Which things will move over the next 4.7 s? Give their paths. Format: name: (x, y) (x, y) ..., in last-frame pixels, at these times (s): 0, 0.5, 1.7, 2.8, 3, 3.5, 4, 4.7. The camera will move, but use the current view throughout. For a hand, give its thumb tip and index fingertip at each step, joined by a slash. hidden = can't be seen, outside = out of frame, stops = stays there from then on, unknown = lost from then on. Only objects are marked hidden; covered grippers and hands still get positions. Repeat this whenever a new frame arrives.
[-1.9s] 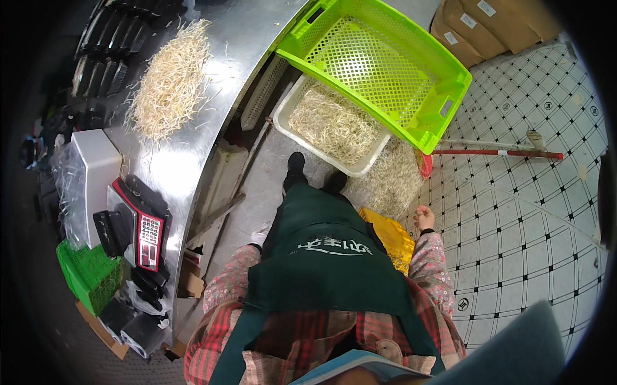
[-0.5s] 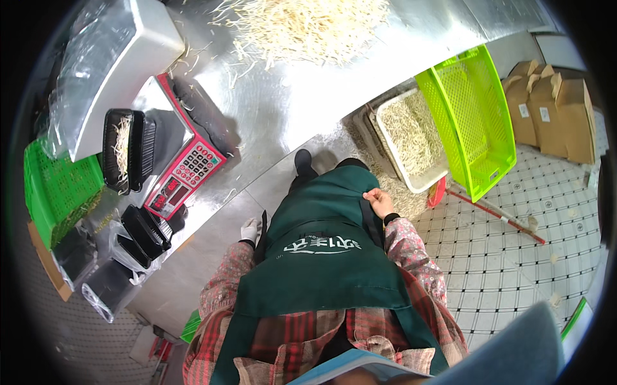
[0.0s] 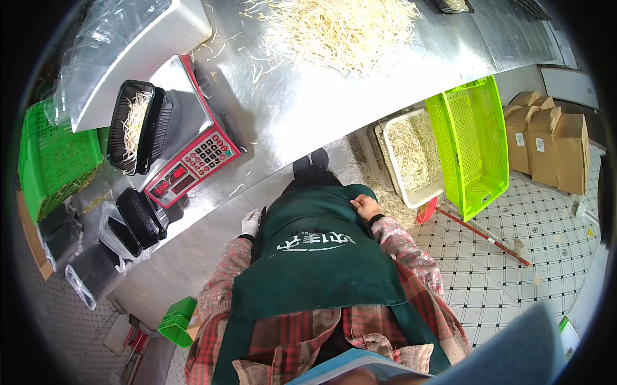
pile of pale bean sprouts: (341, 31) (341, 31) (346, 15) (350, 20) (350, 20) (348, 23) (352, 21) (352, 18)
left hand: (258, 211)/(260, 208) (254, 207)/(255, 204) (325, 77)/(323, 54) (292, 141)/(286, 122) (291, 142)/(285, 122) (286, 143)/(282, 124) (302, 128)/(301, 105) (326, 83)/(333, 67)
right hand: (350, 202)/(355, 204) (348, 188)/(353, 190) (355, 68)/(359, 45) (318, 93)/(306, 79) (330, 100)/(319, 88) (321, 79)/(323, 78) (377, 85)/(380, 73) (368, 75)/(370, 61)

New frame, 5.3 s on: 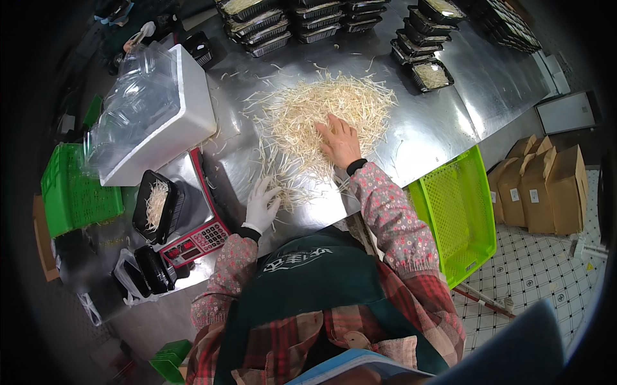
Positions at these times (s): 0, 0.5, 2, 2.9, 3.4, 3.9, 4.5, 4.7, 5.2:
pile of pale bean sprouts: (323, 119) (325, 113) (335, 112) (330, 113) (328, 112) (330, 117) (326, 118) (330, 117) (330, 114)
left hand: (277, 201)/(278, 189) (281, 198)/(280, 181) (306, 152)/(310, 134) (269, 202)/(270, 191) (278, 206)/(278, 194) (295, 204)/(297, 189) (281, 214)/(283, 203) (272, 219)/(271, 207) unknown
right hand: (326, 144)/(320, 124) (337, 110)/(332, 93) (360, 169)/(362, 167) (345, 158)/(343, 155) (330, 153)/(330, 153) (379, 206)/(378, 201) (367, 192)/(374, 195) (362, 183)/(362, 178) (308, 162)/(307, 150)

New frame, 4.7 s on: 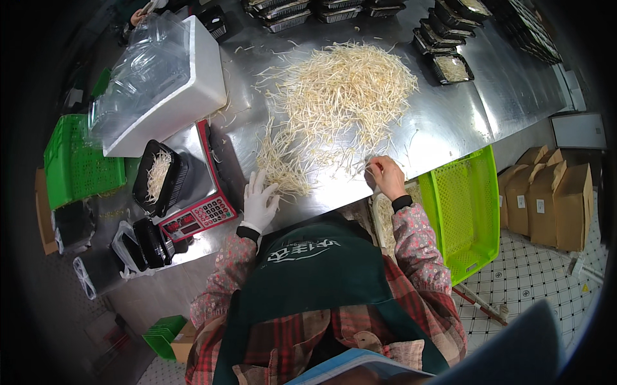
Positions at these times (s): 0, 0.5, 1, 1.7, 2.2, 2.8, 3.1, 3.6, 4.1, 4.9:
right hand: (372, 168)/(373, 163) (319, 141)/(318, 129) (320, 125)/(314, 109) (310, 115)/(309, 114) (323, 123)/(323, 122) (304, 118)/(310, 119) (326, 123)/(328, 124) (294, 147)/(291, 141) (289, 142)/(292, 141) (303, 143)/(305, 139)

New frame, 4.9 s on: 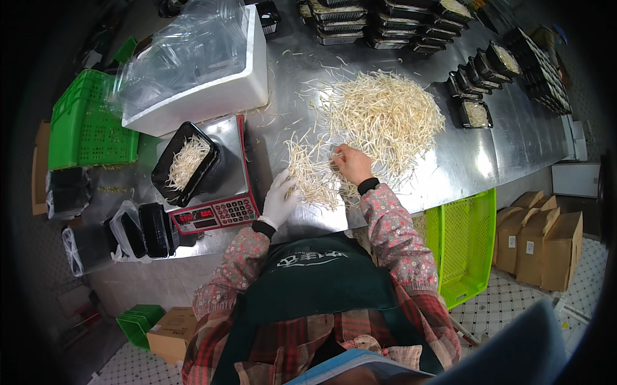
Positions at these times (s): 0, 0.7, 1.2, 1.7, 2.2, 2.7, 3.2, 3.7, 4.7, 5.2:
pile of pale bean sprouts: (381, 122) (382, 123) (384, 122) (387, 121) (391, 122) (388, 115) (388, 113) (390, 111) (394, 112) (395, 112)
left hand: (295, 193)/(295, 181) (290, 193)/(287, 180) (324, 176)/(329, 161) (301, 180)/(301, 166) (345, 201)/(353, 184) (309, 195)/(312, 181) (301, 194)/(301, 179) (306, 181)/(307, 170) (316, 194)/(321, 182) (330, 174)/(338, 157)
right hand: (337, 159)/(339, 156) (393, 198)/(392, 199) (376, 189)/(381, 192) (357, 169)/(358, 167) (386, 206)/(389, 194) (381, 167)/(384, 155) (385, 161)/(387, 147) (403, 177)/(404, 169) (373, 179)/(376, 178) (386, 202)/(390, 193)

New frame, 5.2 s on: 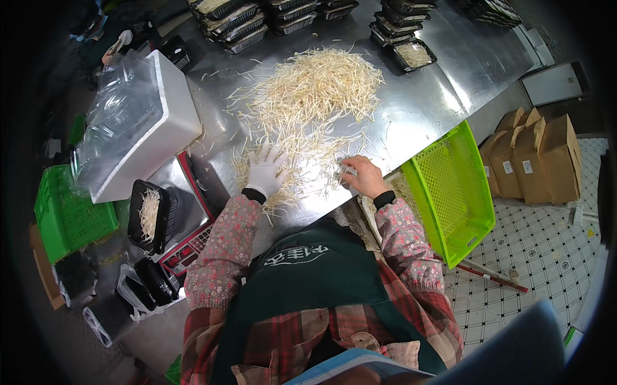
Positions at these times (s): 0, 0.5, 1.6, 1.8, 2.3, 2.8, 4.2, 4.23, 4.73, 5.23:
left hand: (282, 173)/(283, 154) (262, 196)/(260, 181) (294, 168)/(295, 147) (268, 174)/(270, 168) (242, 212)/(244, 205) (245, 212)/(245, 206) (247, 207)/(242, 194) (250, 204)/(245, 190) (255, 212)/(256, 203) (251, 213)/(248, 202)
right hand: (346, 179)/(347, 169) (325, 167)/(326, 160) (323, 168)/(320, 141) (302, 174)/(299, 164) (318, 125)/(316, 122) (335, 133)/(338, 129) (360, 175)/(361, 173) (355, 165)/(356, 162) (292, 129)/(288, 118) (326, 152)/(316, 149)

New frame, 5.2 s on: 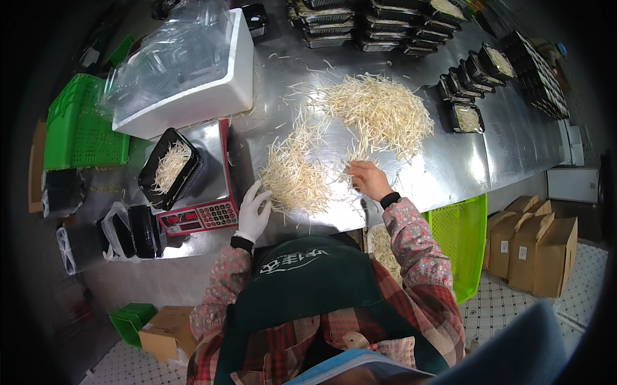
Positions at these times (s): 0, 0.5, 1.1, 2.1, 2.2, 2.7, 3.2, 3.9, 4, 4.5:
left hand: (269, 205)/(270, 194) (338, 190)/(347, 177) (300, 191)/(304, 179) (269, 221)/(267, 208) (271, 222)/(268, 209) (285, 178)/(283, 165) (307, 149)/(307, 138) (311, 162)/(316, 152) (332, 158)/(340, 144) (314, 176)/(321, 165)
right hand: (359, 176)/(352, 170) (391, 187)/(396, 178) (367, 173)/(383, 162) (322, 112)/(321, 96) (328, 110)/(324, 98) (358, 161)/(353, 148) (388, 163)/(390, 157) (388, 168)/(386, 161) (387, 161)/(388, 152) (390, 175)/(392, 168)

